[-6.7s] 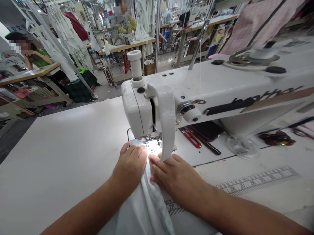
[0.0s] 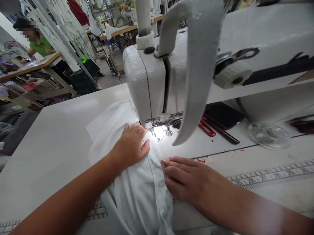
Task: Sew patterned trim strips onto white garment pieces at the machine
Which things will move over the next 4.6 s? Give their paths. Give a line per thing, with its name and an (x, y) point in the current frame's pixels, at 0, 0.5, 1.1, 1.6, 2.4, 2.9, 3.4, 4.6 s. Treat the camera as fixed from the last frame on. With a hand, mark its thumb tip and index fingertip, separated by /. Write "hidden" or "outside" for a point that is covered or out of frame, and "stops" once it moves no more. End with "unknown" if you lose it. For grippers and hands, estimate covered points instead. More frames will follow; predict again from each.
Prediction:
white garment piece with patterned trim: (137, 173) (135, 165) (137, 214) outside (130, 230) (135, 225) (131, 215) (151, 222)
left hand: (146, 140)/(147, 133) (138, 129)/(140, 128) outside outside outside outside outside outside
right hand: (171, 183)/(166, 189) (165, 163)/(161, 167) outside unknown

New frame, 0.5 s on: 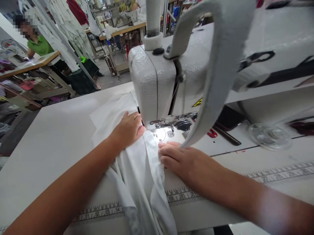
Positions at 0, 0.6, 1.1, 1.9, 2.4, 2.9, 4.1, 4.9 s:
white garment piece with patterned trim: (137, 166) (141, 218) outside (134, 234) (139, 230) (135, 219) (156, 226) (160, 225)
left hand: (140, 130)/(142, 129) outside outside outside outside outside outside outside
right hand: (168, 165)/(163, 169) outside unknown

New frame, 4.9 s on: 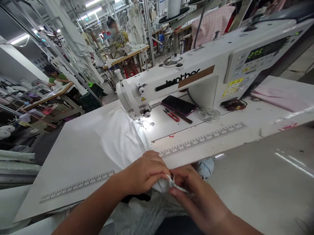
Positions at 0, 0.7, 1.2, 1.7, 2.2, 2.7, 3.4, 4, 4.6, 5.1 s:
white garment piece with patterned trim: (137, 153) (135, 157) (130, 155) (129, 154) (130, 148) (127, 149) (129, 142) (130, 140) (128, 139) (128, 138)
left hand: (168, 173)/(169, 181) (149, 157)/(144, 142) (133, 138)/(133, 133) (148, 145)/(149, 138) (141, 132)/(143, 129) (148, 145)/(150, 142) (145, 141)/(145, 135) (139, 127)/(136, 130) (142, 132)/(142, 136) (141, 134)/(144, 132)
right hand: (175, 184)/(170, 177) (178, 192)/(169, 189) (159, 193)/(155, 189) (166, 184)/(163, 187) (158, 161)/(154, 165) (158, 165)/(153, 159) (156, 148)/(149, 144) (152, 134)/(150, 137) (149, 131)/(148, 135) (152, 133)/(148, 135)

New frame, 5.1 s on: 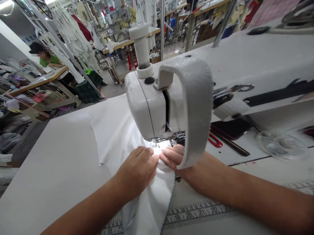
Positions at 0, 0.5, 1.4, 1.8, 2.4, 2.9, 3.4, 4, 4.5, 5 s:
white garment piece with patterned trim: (132, 166) (135, 160) (133, 161) (135, 161) (139, 166) (139, 170) (140, 167) stops
left hand: (155, 163)/(160, 160) (152, 159)/(160, 153) (150, 151)/(148, 157) (151, 151)/(149, 154) (163, 173)/(161, 157) (149, 162)/(156, 160) (152, 175)/(159, 176) (157, 164)/(164, 157) (158, 166)/(165, 159) (154, 156)/(158, 155)
right hand: (173, 163)/(166, 163) (170, 160)/(170, 168) (173, 174)/(168, 174) (171, 173)/(162, 171) (176, 162)/(176, 169) (177, 163)/(161, 159) (174, 163)/(160, 160) (178, 170)/(164, 163) (186, 172)/(165, 162) (175, 164)/(169, 165)

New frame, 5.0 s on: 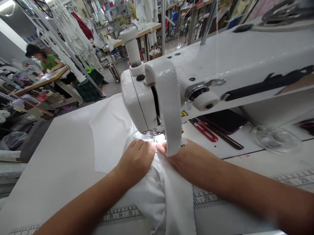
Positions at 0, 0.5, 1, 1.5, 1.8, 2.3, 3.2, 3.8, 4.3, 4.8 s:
white garment piece with patterned trim: (140, 162) (141, 161) (140, 162) (143, 161) (143, 161) (142, 161) (141, 163) (140, 160) (140, 161) (146, 168)
left hand: (152, 150)/(156, 149) (154, 152)/(157, 149) (153, 155)/(157, 158) (152, 152)/(157, 153) (152, 151)/(157, 150) (153, 151)/(158, 147) (153, 156)/(159, 149) (157, 172)/(156, 179) (152, 155)/(159, 153) (154, 154)/(161, 148)
right hand: (172, 158)/(167, 159) (172, 157)/(169, 162) (178, 158)/(170, 160) (172, 153)/(165, 156) (170, 151)/(165, 153) (174, 152)/(167, 154) (174, 161)/(164, 160) (175, 164)/(162, 160) (170, 164)/(159, 161) (177, 163)/(165, 159)

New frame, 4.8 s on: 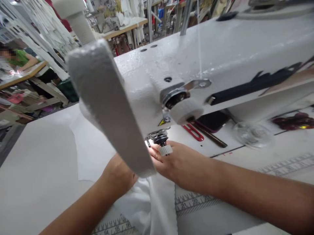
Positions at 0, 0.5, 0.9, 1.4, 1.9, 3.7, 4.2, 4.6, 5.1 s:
white garment piece with patterned trim: (132, 176) (128, 172) (130, 171) (129, 170) (126, 168) outside outside hidden hidden
left hand: (141, 160)/(147, 153) (140, 157)/(144, 152) (138, 156)/(144, 153) (136, 155)/(142, 154) (138, 152)/(141, 147) outside unknown
right hand: (165, 167)/(153, 163) (161, 173)/(159, 177) (164, 170)/(155, 167) (168, 168)/(154, 164) (160, 160)/(158, 166) outside unknown

